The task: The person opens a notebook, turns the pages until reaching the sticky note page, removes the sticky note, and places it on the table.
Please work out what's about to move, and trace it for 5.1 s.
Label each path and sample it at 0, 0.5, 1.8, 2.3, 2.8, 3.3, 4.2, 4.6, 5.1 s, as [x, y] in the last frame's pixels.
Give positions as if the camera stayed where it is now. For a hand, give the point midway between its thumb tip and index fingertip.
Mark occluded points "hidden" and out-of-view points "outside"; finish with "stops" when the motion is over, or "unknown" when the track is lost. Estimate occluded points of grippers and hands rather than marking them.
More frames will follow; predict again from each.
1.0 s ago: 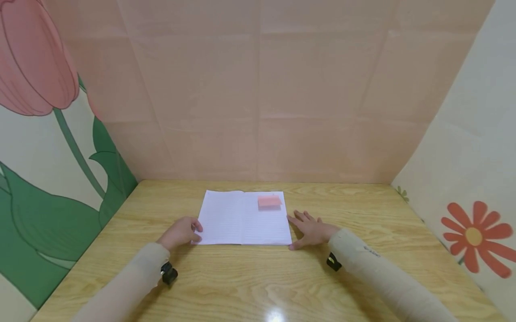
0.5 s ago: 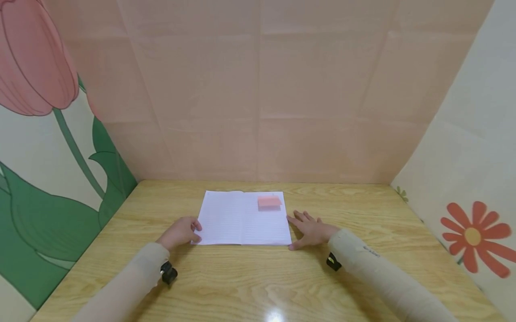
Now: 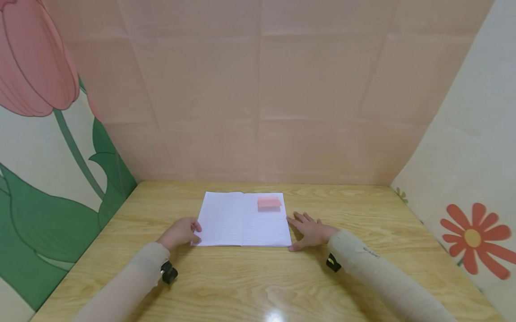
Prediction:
pink sticky note: [269, 203] [269, 203] [269, 201] [270, 197] [270, 197] [270, 197] [271, 200] [283, 193] [301, 200]

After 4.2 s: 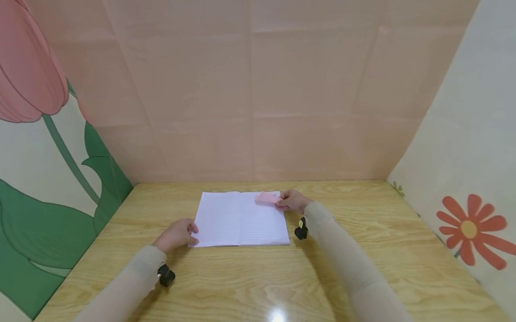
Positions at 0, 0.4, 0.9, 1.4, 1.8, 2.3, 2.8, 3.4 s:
pink sticky note: [268, 199] [279, 191] [297, 198] [298, 210] [298, 211] [298, 216] stops
right hand: [287, 204] [300, 198] [319, 205] [319, 215] [319, 217] stops

